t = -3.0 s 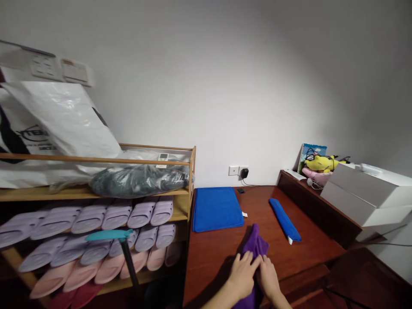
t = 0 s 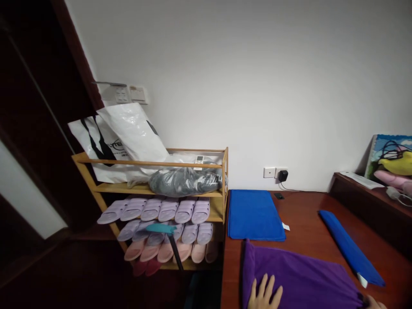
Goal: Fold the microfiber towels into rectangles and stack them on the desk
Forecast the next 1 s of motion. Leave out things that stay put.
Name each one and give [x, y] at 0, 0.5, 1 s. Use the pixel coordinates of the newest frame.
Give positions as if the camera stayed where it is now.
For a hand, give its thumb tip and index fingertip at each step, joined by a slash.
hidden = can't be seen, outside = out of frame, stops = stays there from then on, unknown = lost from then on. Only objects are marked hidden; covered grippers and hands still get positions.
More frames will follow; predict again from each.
purple microfiber towel: [299, 282] [292, 286] [284, 290]

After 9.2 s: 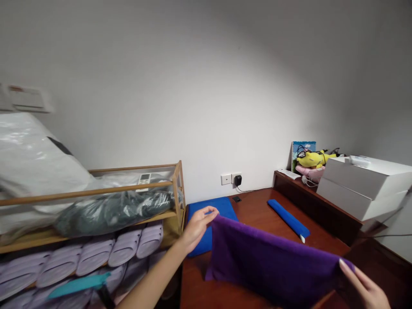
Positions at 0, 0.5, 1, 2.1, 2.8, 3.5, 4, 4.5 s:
purple microfiber towel: [270, 262] [237, 283] [227, 242] [222, 242] [220, 246] [218, 254] [224, 254] [225, 245]
left hand: [218, 212]/[217, 213] [179, 232]/[183, 222] [173, 207]/[175, 206] [169, 207]/[169, 203] [165, 211]/[165, 207] [165, 220]/[167, 213] [167, 228]/[165, 228] [151, 233]/[147, 232]
right hand: [335, 265]/[332, 254] [298, 218]/[297, 209] [283, 200]/[280, 196] [274, 202]/[274, 197] [274, 201]/[273, 195] [274, 206]/[274, 205] [275, 204]/[271, 202] [290, 207]/[288, 204]

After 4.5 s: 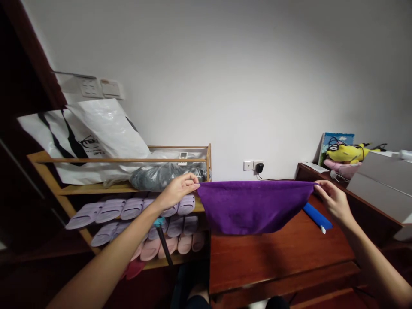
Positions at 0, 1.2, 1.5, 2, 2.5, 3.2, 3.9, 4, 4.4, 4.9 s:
purple microfiber towel: [253, 206] [246, 240] [245, 237] [247, 235] [243, 234] [248, 245] stops
left hand: [201, 185]/[197, 185] [211, 210]/[209, 213] [214, 203]/[213, 205] [232, 216]/[235, 207] [229, 217]/[228, 206] [233, 243]/[230, 230] [230, 268]/[230, 249] stops
right hand: [315, 187]/[313, 185] [276, 205]/[277, 208] [271, 201]/[271, 204] [239, 213]/[238, 206] [254, 213]/[258, 205] [265, 241]/[268, 229] [266, 264]/[264, 245] stops

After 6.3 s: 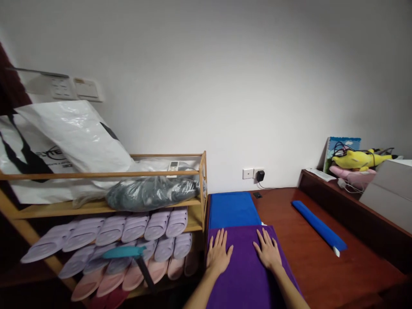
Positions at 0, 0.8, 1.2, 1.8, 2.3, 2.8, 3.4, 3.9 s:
purple microfiber towel: [246, 268] [249, 289] [250, 302] outside outside [251, 291] [239, 252] [240, 246]
blue towel folded into a wide rectangle: [232, 211] [234, 235] [236, 282] [236, 282] [236, 282] [236, 282] hidden hidden

